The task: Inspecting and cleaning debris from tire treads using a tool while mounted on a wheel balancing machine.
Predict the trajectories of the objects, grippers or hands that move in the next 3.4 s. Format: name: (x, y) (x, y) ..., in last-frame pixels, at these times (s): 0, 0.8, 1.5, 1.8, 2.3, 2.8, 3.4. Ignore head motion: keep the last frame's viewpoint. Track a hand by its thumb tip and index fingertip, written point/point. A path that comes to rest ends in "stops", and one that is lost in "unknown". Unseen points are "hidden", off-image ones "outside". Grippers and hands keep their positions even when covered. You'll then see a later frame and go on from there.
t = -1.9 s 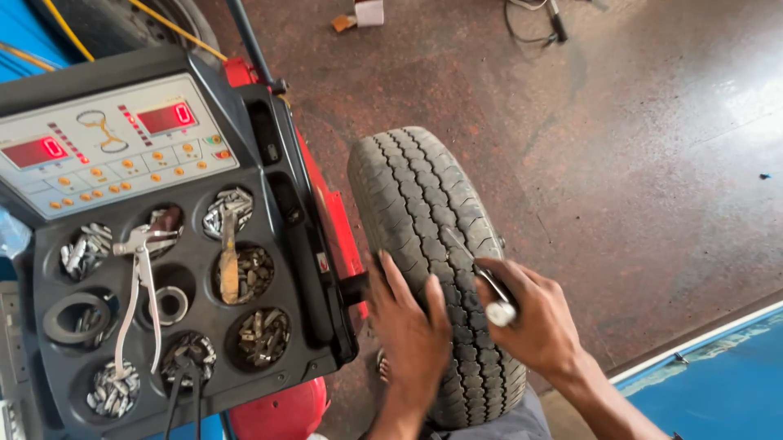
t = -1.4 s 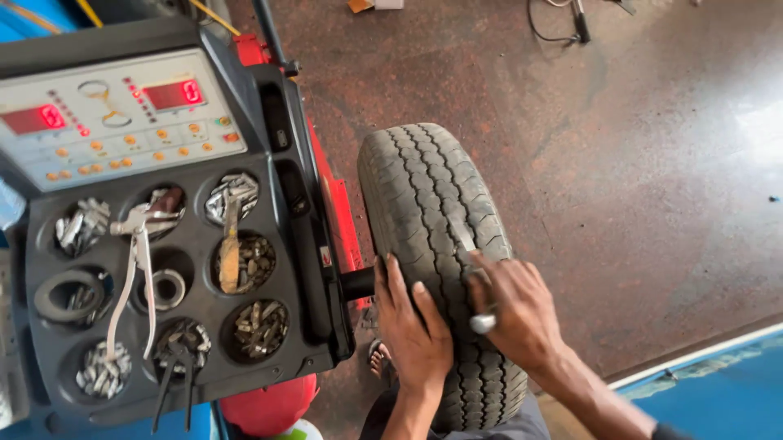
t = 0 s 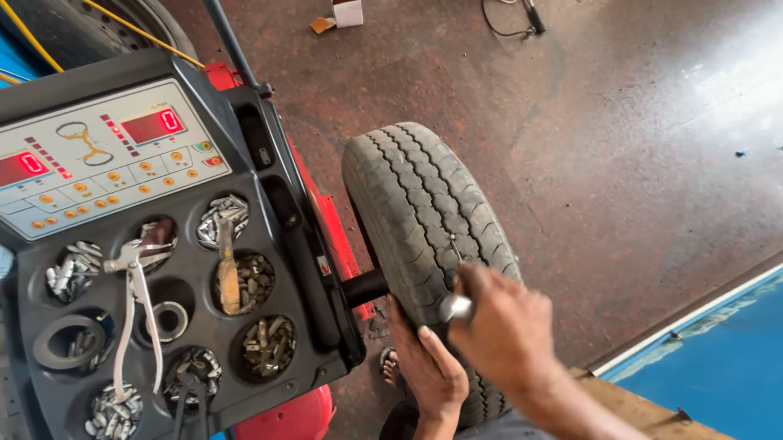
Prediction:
car tire: (434, 263) (458, 268) (448, 258) (447, 246) (455, 256) (447, 236) (448, 247)
metal pick tool: (459, 279) (543, 299) (451, 228) (485, 242) (492, 211) (524, 251) (502, 281)
left hand: (424, 327)/(393, 297) (445, 301)/(399, 279) (433, 312)/(401, 289) (435, 310)/(402, 288) (430, 308)/(400, 286) (422, 292)/(391, 270) (410, 271)/(389, 252)
right hand: (461, 294)/(459, 269) (529, 299)/(528, 275) (449, 238)/(453, 210) (484, 248)/(474, 219) (485, 208)/(488, 181) (513, 255)/(506, 237) (495, 273)/(489, 248)

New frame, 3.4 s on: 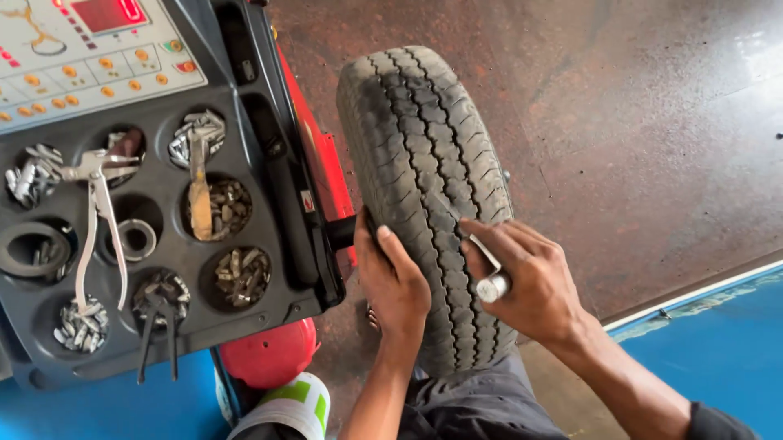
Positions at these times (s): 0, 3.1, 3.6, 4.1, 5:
car tire: (428, 208) (430, 189) (421, 181) (422, 187) (419, 169)
metal pick tool: (482, 252) (505, 189) (493, 174) (472, 187) (399, 187)
left hand: (383, 229)/(364, 206) (207, 122)/(160, 98) (404, 209)/(359, 190) (396, 213)/(360, 190) (423, 220)/(369, 191)
right hand: (476, 242)/(473, 214) (516, 193)/(493, 169) (486, 172)/(478, 153) (466, 196)/(466, 170) (406, 200)/(412, 174)

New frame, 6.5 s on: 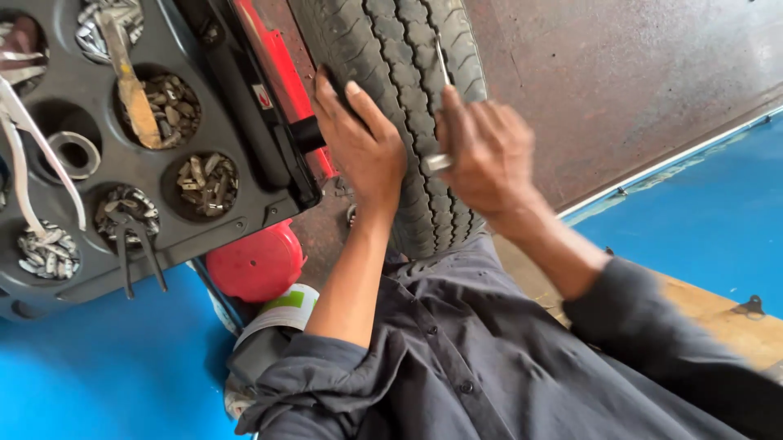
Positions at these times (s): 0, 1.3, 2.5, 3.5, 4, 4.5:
car tire: (401, 104) (388, 57) (392, 78) (403, 90) (362, 78) (380, 54)
metal pick tool: (443, 110) (448, 129) (411, 114) (444, 116) (410, 97) (390, 122)
left hand: (352, 87)/(323, 65) (354, 86)/(321, 79) (352, 95)/(332, 75) (364, 134)/(339, 122) (335, 135)/(317, 119) (340, 146)/(323, 124)
right hand: (447, 119)/(446, 89) (452, 141)/(452, 105) (413, 118)/(410, 84) (437, 119)/(432, 106) (429, 74)/(415, 75) (400, 127)/(377, 117)

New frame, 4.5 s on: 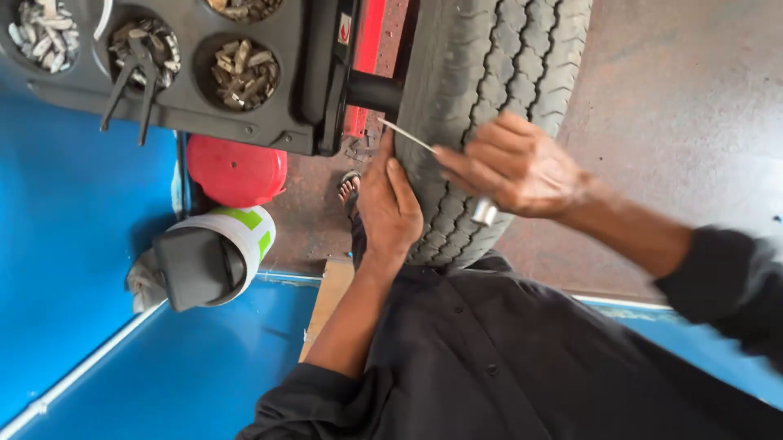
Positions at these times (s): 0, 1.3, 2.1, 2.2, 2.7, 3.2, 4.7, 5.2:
car tire: (483, 104) (478, 128) (473, 120) (466, 116) (461, 125) (460, 126) (471, 121) (470, 110)
metal pick tool: (450, 169) (524, 185) (501, 206) (483, 219) (460, 201) (423, 184) (498, 235) (519, 194)
left hand: (391, 159)/(389, 126) (452, 70)/(419, 50) (425, 117)/(395, 90) (411, 127)/(403, 100) (410, 100)/(398, 90) (385, 137)/(390, 118) (407, 190)/(394, 145) (401, 185)/(386, 140)
right hand: (456, 178)/(442, 158) (522, 180)/(529, 166) (492, 200)/(503, 178) (485, 203)/(496, 185) (452, 205)/(464, 174) (389, 206)/(447, 165) (496, 236)/(508, 209) (512, 205)/(508, 169)

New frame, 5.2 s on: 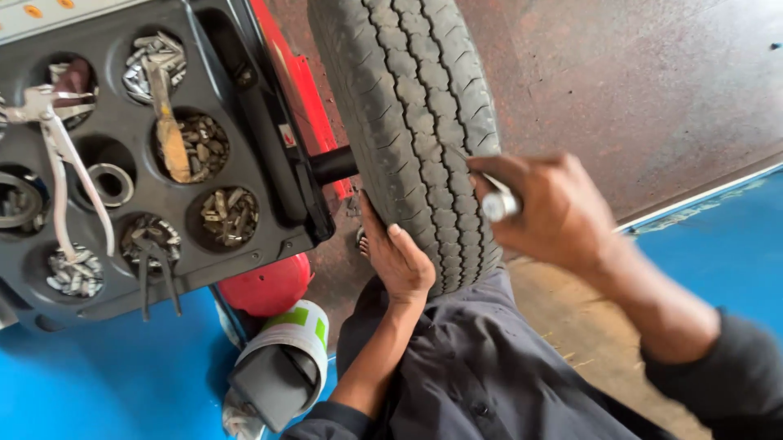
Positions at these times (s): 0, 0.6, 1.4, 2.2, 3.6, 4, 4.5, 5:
car tire: (414, 134) (409, 122) (435, 153) (416, 138) (407, 162) (411, 139) (400, 133) (395, 119)
metal pick tool: (489, 181) (460, 184) (529, 230) (439, 173) (434, 111) (412, 106) (475, 110) (478, 138)
left hand: (395, 224)/(363, 195) (393, 218)/(361, 188) (411, 116)/(380, 75) (414, 229)/(373, 195) (374, 188)/(356, 160) (382, 180)/(361, 151) (374, 167)/(351, 151) (367, 165)/(353, 148)
right hand: (489, 193)/(469, 167) (459, 189)/(454, 166) (514, 227)/(516, 202) (441, 183)/(437, 157) (427, 114)/(426, 94) (409, 119)/(402, 101) (450, 107)/(448, 95) (474, 148)/(456, 142)

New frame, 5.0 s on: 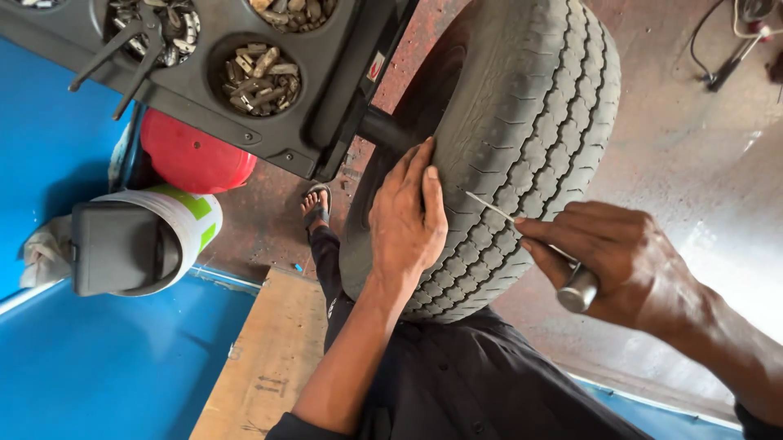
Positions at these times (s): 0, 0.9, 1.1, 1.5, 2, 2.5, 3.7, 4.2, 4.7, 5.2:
car tire: (489, 156) (496, 193) (505, 232) (487, 218) (477, 204) (481, 207) (488, 202) (522, 214) (521, 193) (532, 206)
metal pick tool: (544, 247) (522, 230) (567, 255) (557, 322) (494, 358) (499, 331) (480, 256) (591, 322) (621, 310) (632, 300)
left hand: (429, 169)/(427, 139) (427, 189)/(391, 140) (439, 187)/(410, 140) (508, 156)/(462, 96) (426, 235)/(409, 176) (444, 211)/(421, 155) (432, 184)/(422, 143) (509, 234)/(507, 166) (488, 214)/(483, 155) (492, 218)/(489, 160)
right hand: (533, 251)/(524, 231) (510, 225)/(505, 219) (534, 257)/(536, 240) (544, 320)/(549, 301) (484, 353)/(497, 331) (497, 329)/(506, 308) (469, 255)/(506, 245) (582, 310)/(582, 302) (608, 302)/(602, 288) (615, 287)/(609, 276)

